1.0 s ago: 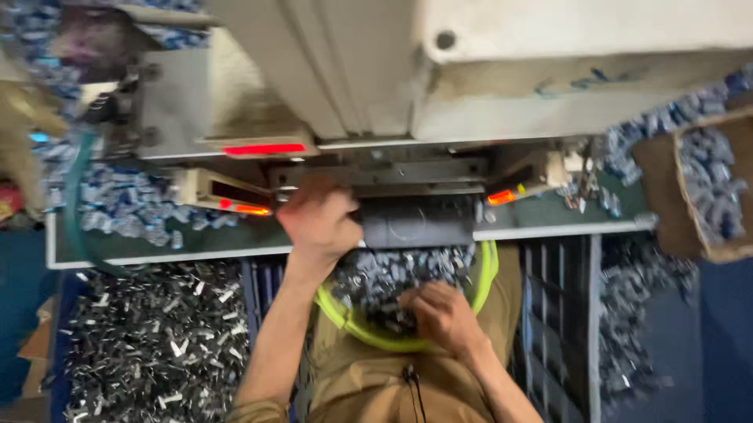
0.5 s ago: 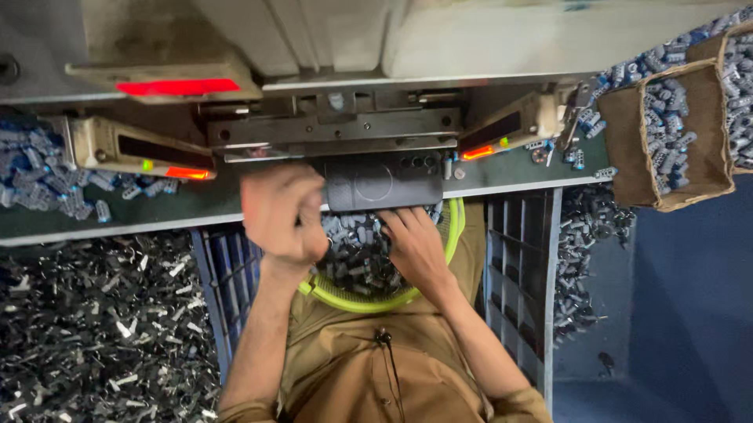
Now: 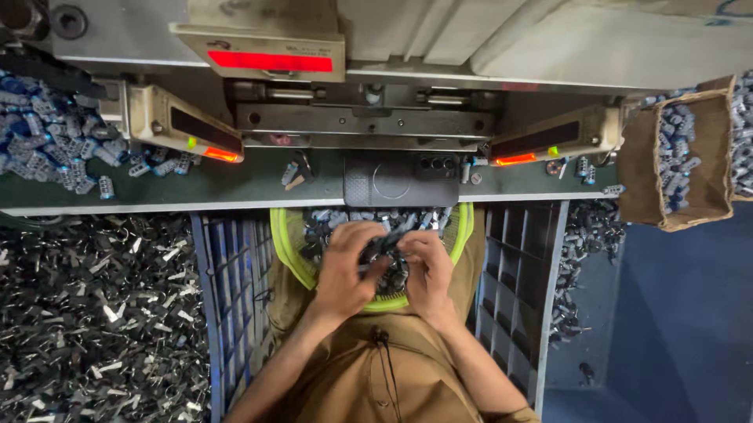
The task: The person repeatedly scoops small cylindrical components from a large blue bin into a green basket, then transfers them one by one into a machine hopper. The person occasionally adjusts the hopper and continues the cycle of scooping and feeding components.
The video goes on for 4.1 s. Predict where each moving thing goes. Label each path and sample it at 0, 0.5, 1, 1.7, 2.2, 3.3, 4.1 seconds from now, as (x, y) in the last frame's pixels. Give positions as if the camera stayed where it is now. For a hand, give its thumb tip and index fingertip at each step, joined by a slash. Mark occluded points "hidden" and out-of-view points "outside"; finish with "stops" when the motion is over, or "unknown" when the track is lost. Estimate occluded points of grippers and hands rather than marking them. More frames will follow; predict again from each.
bunch of black-headed keys: hidden (372, 259) (350, 264) (317, 271) (351, 280) hidden (337, 274)
left hand: (381, 259)/(377, 238) (392, 257)/(389, 247) (367, 248)/(372, 251) (345, 263)/(339, 267) (370, 274)/(366, 262) (310, 272)/(318, 292) (357, 272)/(350, 269)
right hand: (410, 248)/(406, 243) (401, 255)/(415, 245) (409, 125)/(412, 112) (364, 276)/(364, 244) (391, 261)/(398, 250) (405, 182)/(400, 185) (398, 245)/(415, 233)

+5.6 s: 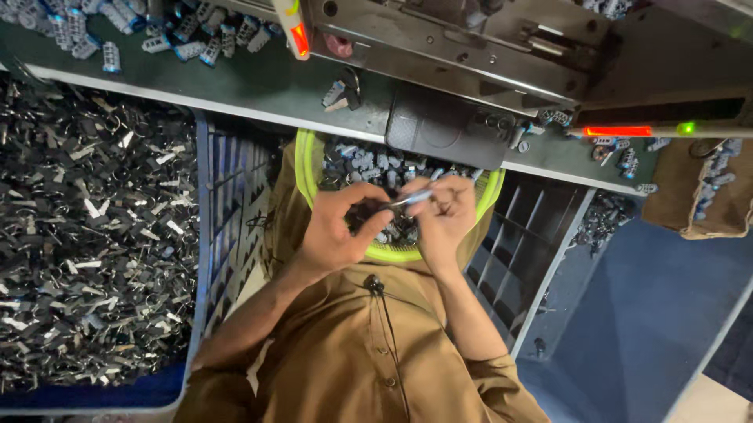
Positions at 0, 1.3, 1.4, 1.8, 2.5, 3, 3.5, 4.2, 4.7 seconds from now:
grey and blue lock cylinder: hidden (393, 213) (398, 211) (423, 178) hidden hidden hidden hidden hidden
grey and blue lock cylinder: hidden hidden hidden hidden hidden (397, 213) (470, 172) hidden hidden
bunch of black-headed keys: (365, 211) (362, 219) (369, 224) (348, 244) (323, 277) (359, 217) (166, 221) hidden hidden
left hand: (389, 218)/(384, 205) (374, 217)/(375, 203) (370, 225)/(376, 209) (359, 224)/(365, 224) (337, 253)/(328, 269) (380, 222)/(376, 210) (166, 206)/(169, 205) (260, 192)/(257, 189) (336, 205)/(334, 203)
right hand: (417, 196)/(440, 186) (401, 216)/(412, 207) (402, 217)/(418, 206) (420, 181)/(445, 177) (465, 110)/(467, 114) (405, 214)/(418, 208) (467, 161)/(495, 162) (409, 203)/(387, 187) (383, 195)/(372, 166)

